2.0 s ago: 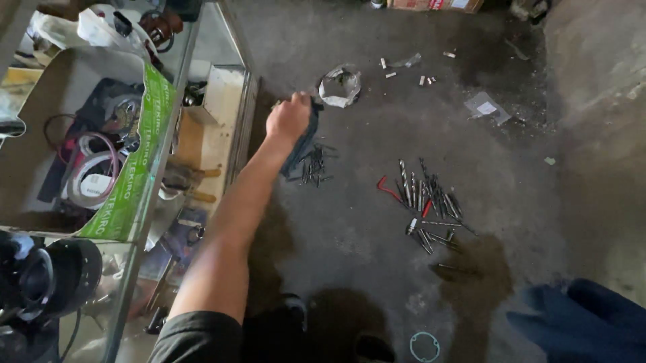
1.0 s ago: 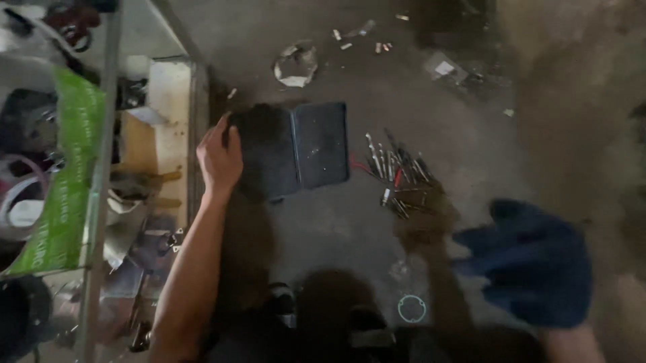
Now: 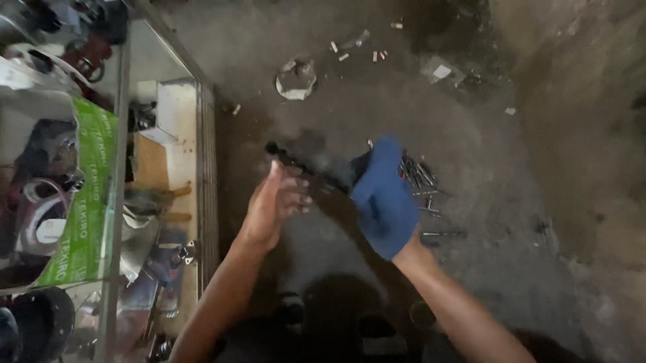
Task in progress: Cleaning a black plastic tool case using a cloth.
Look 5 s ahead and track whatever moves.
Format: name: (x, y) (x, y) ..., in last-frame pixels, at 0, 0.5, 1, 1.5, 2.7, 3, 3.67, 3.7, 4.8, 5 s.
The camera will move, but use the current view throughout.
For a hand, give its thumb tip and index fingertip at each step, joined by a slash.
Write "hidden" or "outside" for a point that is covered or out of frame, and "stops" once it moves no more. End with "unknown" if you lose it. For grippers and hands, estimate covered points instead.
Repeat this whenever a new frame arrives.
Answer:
black plastic tool case: (315, 173) (304, 183) (317, 183) (318, 192) (315, 163) (312, 168) (323, 175) (324, 175) (344, 197) (343, 203)
blue cloth: (386, 200) (350, 209) (365, 192) (355, 198) (365, 172) (371, 150) (379, 175) (382, 175) (388, 164) (383, 160)
left hand: (274, 166)/(299, 176) (314, 193)/(315, 176) (330, 218)/(326, 194) (329, 218)/(327, 196) (307, 195)/(298, 177) (319, 205)/(306, 195) (314, 213)/(302, 198) (310, 212)/(300, 196) (317, 195)/(292, 172) (335, 170)/(318, 159)
right hand: (370, 199)/(364, 184) (334, 219)/(331, 198) (331, 198)/(334, 177) (339, 188)/(336, 168) (349, 173)/(359, 153) (338, 172)/(337, 165) (376, 158)/(371, 155) (375, 155)/(371, 153) (377, 151)/(374, 134) (368, 149)/(360, 132)

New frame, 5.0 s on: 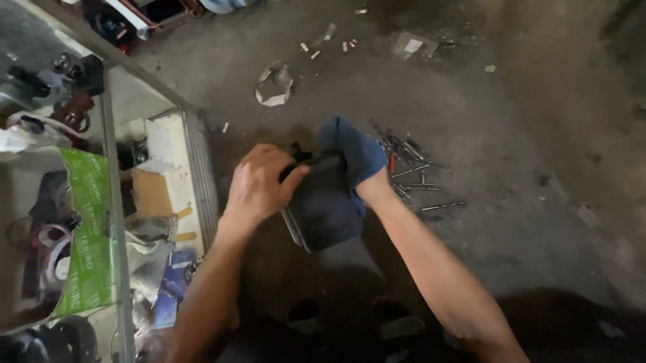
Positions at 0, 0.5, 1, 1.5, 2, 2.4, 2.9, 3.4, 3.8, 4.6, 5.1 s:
black plastic tool case: (323, 200) (317, 190) (311, 177) (318, 181) (328, 185) (321, 180) (326, 170) (312, 161) (305, 153) (321, 156) (308, 180)
blue cloth: (358, 153) (363, 153) (354, 164) (384, 168) (393, 153) (363, 173) (433, 134) (558, 143) (356, 149) (356, 155) (333, 176)
left hand: (305, 169)/(289, 162) (299, 185)/(273, 166) (304, 192)/(281, 172) (282, 175)/(258, 160) (316, 177)/(295, 164) (311, 175)/(288, 174) (278, 158)/(275, 177) (264, 153)/(276, 181) (276, 161)/(283, 185) (297, 168)/(301, 187) (306, 183)/(310, 188)
right hand: (342, 145)/(332, 131) (334, 144)/(327, 129) (324, 176)/(327, 150) (360, 149)/(363, 145) (355, 147)/(356, 144) (342, 158)/(343, 146) (349, 145)/(351, 136) (339, 166)/(345, 154) (323, 167)/(331, 151) (335, 154)/(342, 130) (308, 174)/(303, 152)

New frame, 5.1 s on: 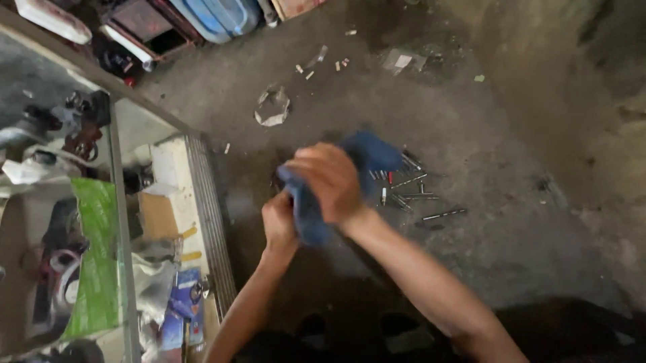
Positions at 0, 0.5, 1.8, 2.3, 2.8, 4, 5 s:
black plastic tool case: (303, 192) (311, 175) (306, 169) (307, 165) (303, 164) (289, 173) (315, 178)
blue cloth: (323, 187) (335, 168) (357, 188) (350, 190) (335, 206) (367, 197) (462, 141)
left hand: (301, 195)/(306, 200) (293, 186)/(295, 200) (270, 167)/(263, 165) (267, 174)/(257, 169) (247, 178)/(265, 164) (253, 188)/(298, 167) (277, 221)/(292, 208)
right hand: (299, 186)/(293, 165) (336, 163)/(340, 142) (365, 161)/(349, 171) (362, 165)/(356, 181) (364, 177)/(350, 170) (330, 214)/(351, 210) (512, 125)/(493, 125)

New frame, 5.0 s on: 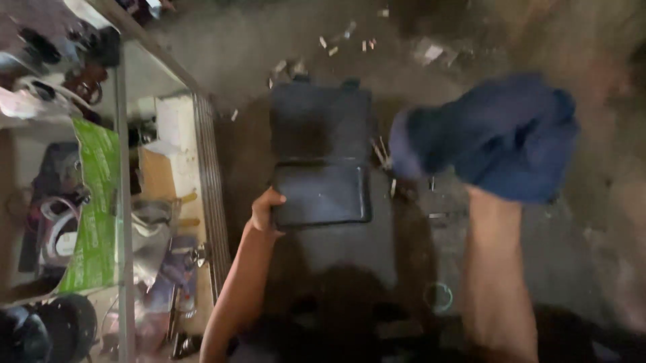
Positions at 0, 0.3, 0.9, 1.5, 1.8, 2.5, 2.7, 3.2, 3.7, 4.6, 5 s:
black plastic tool case: (321, 156) (337, 172) (338, 195) (322, 194) (307, 197) (349, 192) (359, 198) (340, 204) (314, 159) (327, 171) (331, 178)
blue cloth: (495, 136) (434, 150) (407, 168) (349, 163) (323, 186) (379, 155) (378, 149) (384, 160) (433, 147) (387, 164) (393, 161)
left hand: (278, 198)/(294, 186) (278, 203)/(294, 191) (292, 178)/(297, 159) (311, 182)/(302, 158) (317, 181)/(306, 163) (304, 195)/(308, 156) (304, 206)/(320, 162) (327, 211)/(319, 184) (300, 183)/(281, 156) (320, 195)/(299, 164) (324, 200)/(302, 167)
right hand: (553, 124)/(533, 123) (451, 119)/(425, 116) (422, 143)/(406, 145) (334, 185)/(335, 178) (331, 184)/(326, 169) (386, 143)/(372, 150) (386, 142)/(376, 150) (405, 145)/(394, 150) (438, 128)/(416, 125) (360, 163)/(352, 138) (358, 152)/(357, 140)

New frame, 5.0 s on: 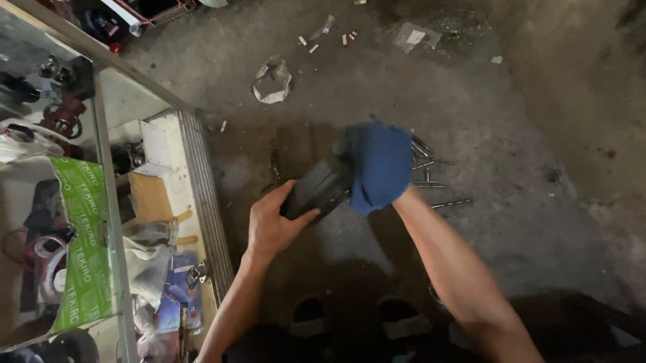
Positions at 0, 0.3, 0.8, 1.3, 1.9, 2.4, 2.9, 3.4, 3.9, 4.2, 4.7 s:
black plastic tool case: (320, 188) (325, 180) (318, 175) (318, 174) (307, 174) (286, 172) (296, 169) (285, 164) (286, 160) (266, 161) (246, 148)
blue cloth: (380, 166) (419, 147) (347, 156) (371, 164) (360, 170) (384, 164) (362, 172) (360, 153) (360, 157) (359, 162) (321, 158)
left hand: (315, 211)/(291, 178) (315, 205)/(289, 176) (322, 199)/(295, 176) (327, 198)/(295, 174) (303, 194)/(287, 175) (278, 195)/(278, 183) (284, 192)/(281, 184) (275, 183)/(274, 172) (277, 179)/(274, 173) (257, 180)/(256, 171) (252, 186)/(242, 169)
right hand: (342, 160)/(340, 148) (336, 154)/(341, 144) (387, 111)/(373, 116) (405, 108)/(385, 113) (325, 158)/(339, 125) (333, 148)/(345, 119) (324, 147)/(330, 124) (322, 150)/(317, 133) (329, 148)/(326, 134) (326, 139)/(323, 124) (293, 165)/(299, 144)

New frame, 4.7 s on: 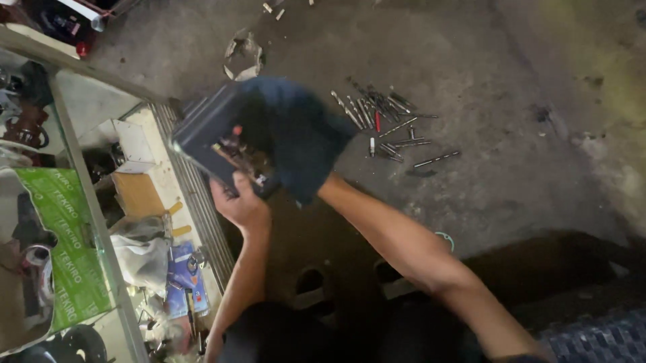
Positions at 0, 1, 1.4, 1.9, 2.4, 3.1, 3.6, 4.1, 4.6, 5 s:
black plastic tool case: (227, 136) (223, 162) (246, 178) (250, 165) (256, 147) (274, 165) (255, 160) (296, 194) (300, 196) (311, 170)
blue cloth: (303, 136) (314, 162) (320, 160) (314, 169) (340, 146) (322, 163) (296, 192) (298, 128) (342, 150) (358, 141)
left hand: (238, 173)/(227, 158) (244, 163)/(221, 144) (271, 192)/(249, 160) (281, 194)/(259, 158) (252, 160)/(234, 154) (271, 172)/(250, 158) (249, 183)/(276, 169) (281, 192)/(289, 177) (287, 211)/(297, 182) (291, 195)/(281, 161)
right hand: (275, 148)/(277, 125) (268, 177)/(266, 163) (293, 134)/(273, 133) (277, 158)/(275, 144) (300, 136)/(305, 124) (295, 157)/(295, 129) (275, 177)/(272, 156) (298, 150)/(290, 139) (310, 171)/(301, 140) (315, 138)/(326, 123)

